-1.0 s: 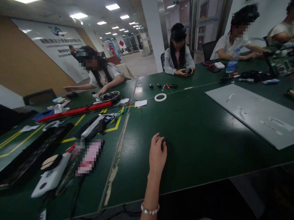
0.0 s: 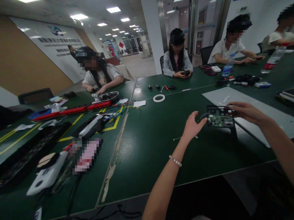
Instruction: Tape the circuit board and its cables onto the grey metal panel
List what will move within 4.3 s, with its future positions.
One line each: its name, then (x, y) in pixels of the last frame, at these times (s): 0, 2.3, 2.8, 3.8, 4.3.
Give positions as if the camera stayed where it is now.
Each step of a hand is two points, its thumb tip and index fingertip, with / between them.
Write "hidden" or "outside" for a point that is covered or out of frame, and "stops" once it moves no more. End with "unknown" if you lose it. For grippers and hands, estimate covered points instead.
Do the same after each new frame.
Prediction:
circuit board in black frame with cables: (221, 117) (167, 132) stops
long white tape strip: hidden (249, 133) outside outside outside
left hand: (207, 120)/(200, 112) (159, 129)/(156, 129) stops
right hand: (231, 108)/(227, 106) (245, 140)/(239, 139) outside outside/(147, 218) outside

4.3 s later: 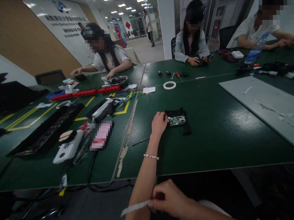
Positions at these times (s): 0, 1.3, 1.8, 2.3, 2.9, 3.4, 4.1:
grey metal panel: (265, 104) (265, 104) (265, 104) (265, 104) (265, 104) (265, 104) (251, 100)
long white tape strip: (139, 206) (146, 180) stops
white tape strip: (265, 106) (265, 106) (262, 106) (261, 106) hidden hidden (241, 92)
white tape strip: (247, 90) (247, 90) (247, 90) (247, 90) (247, 90) (245, 89) (242, 98)
right hand: (149, 206)/(155, 207) (196, 130)/(194, 132) unknown

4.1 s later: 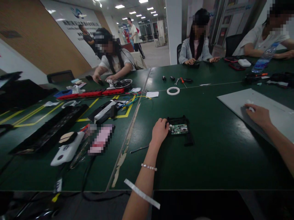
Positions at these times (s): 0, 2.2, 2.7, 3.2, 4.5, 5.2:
circuit board in black frame with cables: (179, 129) (180, 129) (177, 129) (174, 119) (169, 135) (169, 135)
grey metal panel: (264, 116) (243, 128) (241, 128) hidden (204, 130) (198, 132)
long white tape strip: (142, 194) (143, 193) (141, 194) (140, 193) (136, 193) (137, 193)
white tape strip: (249, 102) (257, 102) hidden hidden (239, 104) (238, 106)
white tape strip: (251, 109) (258, 113) hidden hidden (231, 106) (228, 108)
left hand: (168, 123)/(168, 123) (180, 136)/(175, 117) (177, 136)/(172, 116) (176, 130)/(167, 111) (145, 115)/(147, 114) unknown
right hand: (247, 109)/(247, 105) (254, 114)/(254, 110) unknown

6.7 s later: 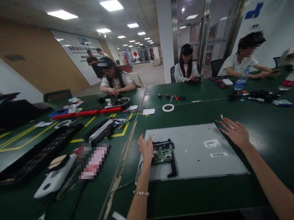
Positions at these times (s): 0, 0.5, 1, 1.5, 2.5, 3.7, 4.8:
circuit board in black frame with cables: (163, 154) (165, 156) (171, 153) (184, 147) (182, 138) (185, 139) (184, 140)
grey metal panel: (191, 151) (193, 153) (193, 151) (192, 151) (189, 143) stops
long white tape strip: (119, 216) outside outside outside (142, 213) stops
white tape strip: (226, 122) (226, 122) (226, 122) (222, 121) (216, 116) (213, 116) (189, 133)
white tape strip: (218, 122) (218, 123) (218, 123) (217, 124) (212, 119) (210, 120) (189, 144)
left hand: (149, 137)/(143, 134) (165, 163)/(159, 144) (169, 162)/(166, 144) (184, 156)/(179, 141) (184, 146)/(176, 130) (183, 148)/(179, 136) (185, 142)/(187, 142)
right hand: (237, 123)/(226, 119) (237, 123)/(227, 120) (235, 123)/(226, 120) (230, 124)/(222, 120) (217, 119)/(215, 117) (216, 121)/(213, 118) (194, 142)/(188, 137)

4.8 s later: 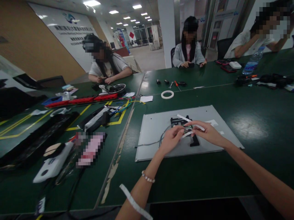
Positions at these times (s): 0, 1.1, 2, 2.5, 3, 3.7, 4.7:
long white tape strip: (135, 204) (133, 204) (129, 206) (128, 207) (131, 206) (133, 204) (134, 201)
white tape strip: (188, 121) (186, 121) (183, 125) (175, 126) (170, 134) stops
white tape strip: (187, 133) (179, 127) (164, 132) stops
left hand: (183, 131)/(185, 131) (178, 126)/(178, 128) (164, 129)/(162, 133) (165, 131)/(164, 133) (165, 132)/(162, 135) (166, 133)/(165, 133) (162, 130)/(163, 127)
right hand: (193, 131)/(187, 126) (189, 136)/(182, 128) (186, 139)/(178, 128) (180, 148)/(172, 133) (176, 156)/(167, 141) (175, 158)/(168, 144) (174, 159)/(168, 145)

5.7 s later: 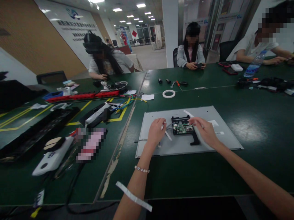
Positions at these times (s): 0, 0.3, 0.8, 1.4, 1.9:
long white tape strip: (134, 197) (142, 185) (151, 172) stops
white tape strip: (192, 116) (198, 111) (193, 115) stops
left hand: (165, 124)/(167, 123) (179, 118)/(182, 115) (183, 116)/(188, 112) (182, 118)/(185, 113) (182, 118)/(186, 114)
right hand: (196, 123)/(190, 121) (204, 113)/(201, 112) (198, 115)/(195, 114) (195, 116)/(193, 114) (194, 118)/(191, 116)

